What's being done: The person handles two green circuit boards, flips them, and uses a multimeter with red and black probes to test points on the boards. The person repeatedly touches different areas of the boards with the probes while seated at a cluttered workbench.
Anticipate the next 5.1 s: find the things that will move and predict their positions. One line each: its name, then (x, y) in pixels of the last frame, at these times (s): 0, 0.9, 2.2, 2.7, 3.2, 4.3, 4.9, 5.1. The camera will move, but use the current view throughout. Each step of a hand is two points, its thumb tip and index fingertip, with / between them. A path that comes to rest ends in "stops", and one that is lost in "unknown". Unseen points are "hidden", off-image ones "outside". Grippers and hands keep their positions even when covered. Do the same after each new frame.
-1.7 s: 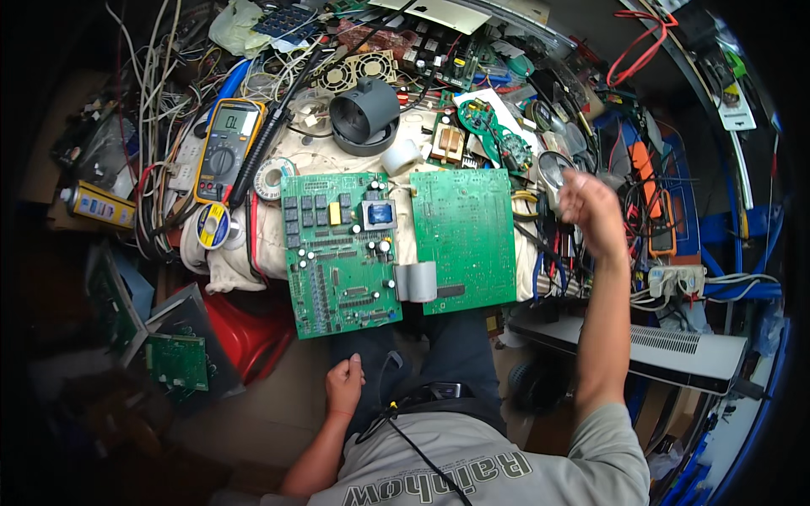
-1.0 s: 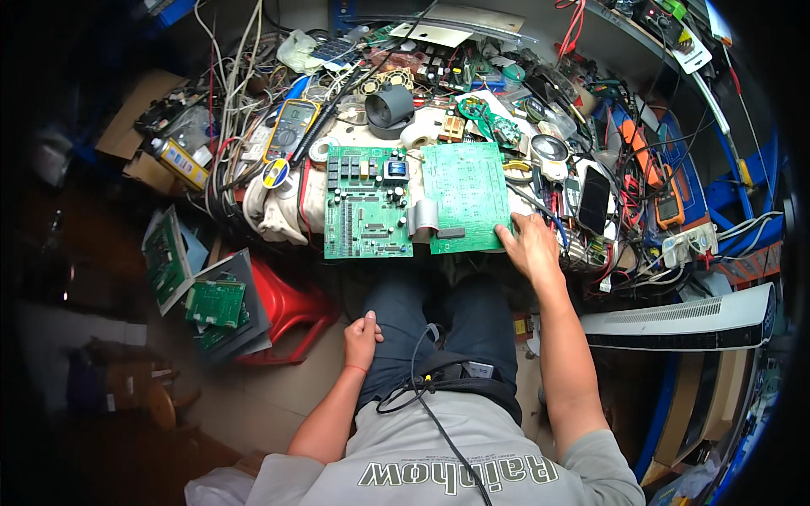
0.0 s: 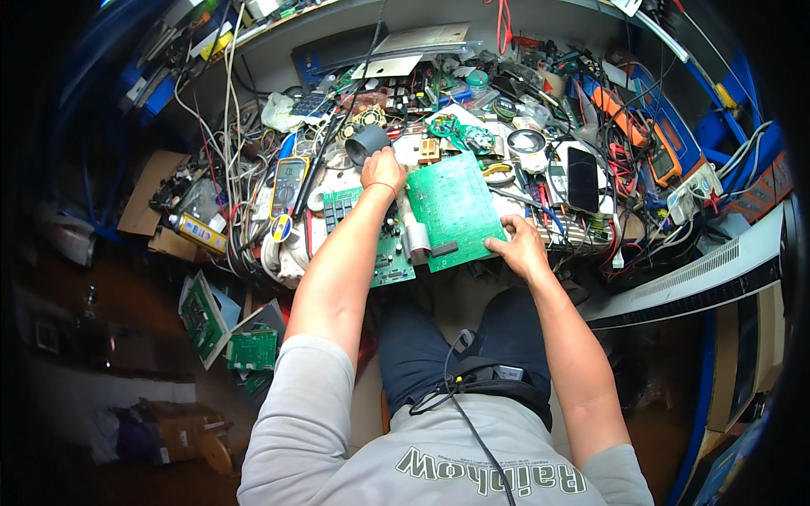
green circuit board with digit display and buttons: (453, 210) (412, 201) (403, 219) (390, 220) (401, 219) stops
blue-handled screwdriver: hidden (437, 190) (437, 190) (435, 190) (477, 169) (491, 182) stops
left hand: (402, 166)/(390, 155) (405, 198)/(394, 195) (395, 272)/(384, 252) (363, 272)/(358, 253) (376, 267)/(371, 249) (384, 260)/(376, 241) (360, 269)/(360, 253) (350, 281)/(351, 267)
right hand: (488, 243)/(503, 222) (446, 253)/(447, 232) (439, 274)/(426, 236) (447, 200)/(446, 182) (483, 186)/(484, 168) (466, 210)/(468, 205) (572, 327)/(569, 336) (594, 307)/(591, 318)

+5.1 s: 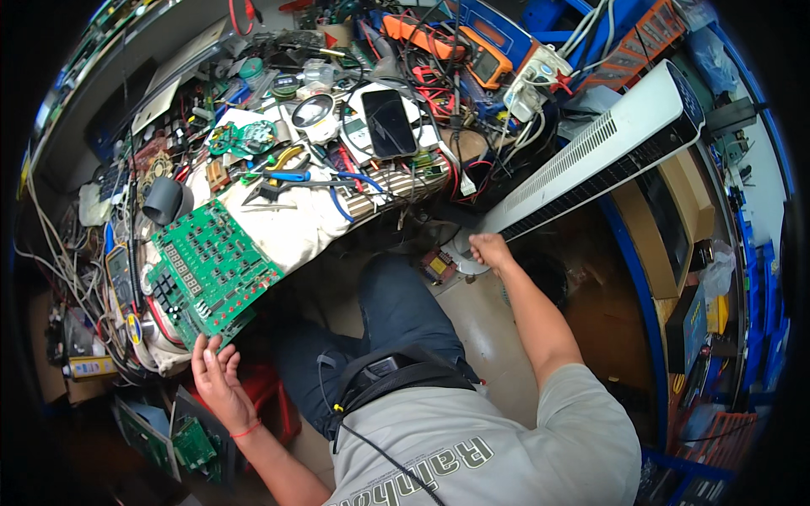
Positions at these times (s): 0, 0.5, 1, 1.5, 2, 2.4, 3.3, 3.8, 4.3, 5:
left hand: (205, 352)/(202, 334) (246, 376)/(246, 365) (266, 375)/(265, 367) (262, 367)/(261, 358) (164, 370)/(167, 360) (119, 332)/(122, 323) (124, 278)/(114, 263) (206, 326)/(195, 333) (160, 396)/(165, 393) (286, 388)/(276, 385)
right hand: (469, 237)/(471, 248) (468, 208)/(474, 217) (469, 215)/(465, 219) (461, 306)/(463, 322) (438, 292)/(441, 307) (441, 292)/(441, 306) (474, 318)/(470, 331) (478, 316)/(475, 329) (478, 316)/(474, 327) (458, 307)/(455, 317)

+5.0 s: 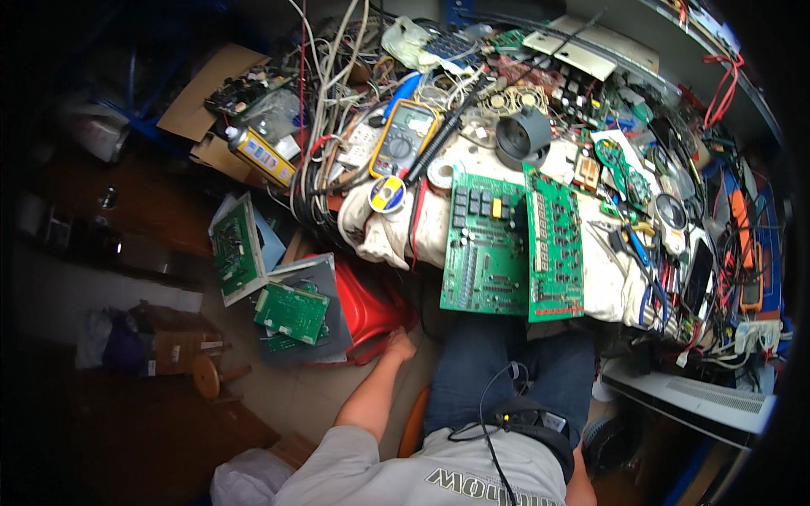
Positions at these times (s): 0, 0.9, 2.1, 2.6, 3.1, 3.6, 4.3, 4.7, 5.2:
green circuit board with digit display and buttons: (554, 243) (554, 243) (554, 243) (554, 243) (515, 241) (533, 246) stops
left hand: (409, 340)/(400, 327) (375, 131)/(375, 112) (298, 271)/(312, 281) (456, 355)/(451, 369) (462, 347)/(451, 356) (465, 340)/(455, 349) stops
right hand: (570, 408)/(561, 413) (570, 423)/(561, 425) (617, 366)/(603, 382) (593, 193)/(580, 193) (557, 176)/(548, 180) (604, 206)/(609, 216) (559, 176)/(551, 182) stops

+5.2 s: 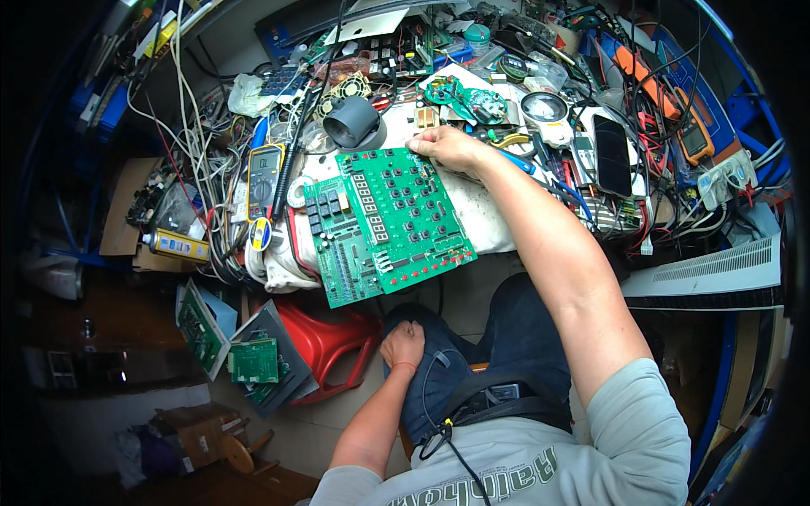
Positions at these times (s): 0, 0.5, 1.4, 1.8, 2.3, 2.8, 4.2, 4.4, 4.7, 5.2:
right hand: (408, 145)/(407, 151) (406, 145)/(406, 149) (406, 145)/(405, 150) (407, 145)/(405, 149) (407, 145)/(405, 148) (416, 141)/(417, 137) (416, 168)/(427, 172) stops

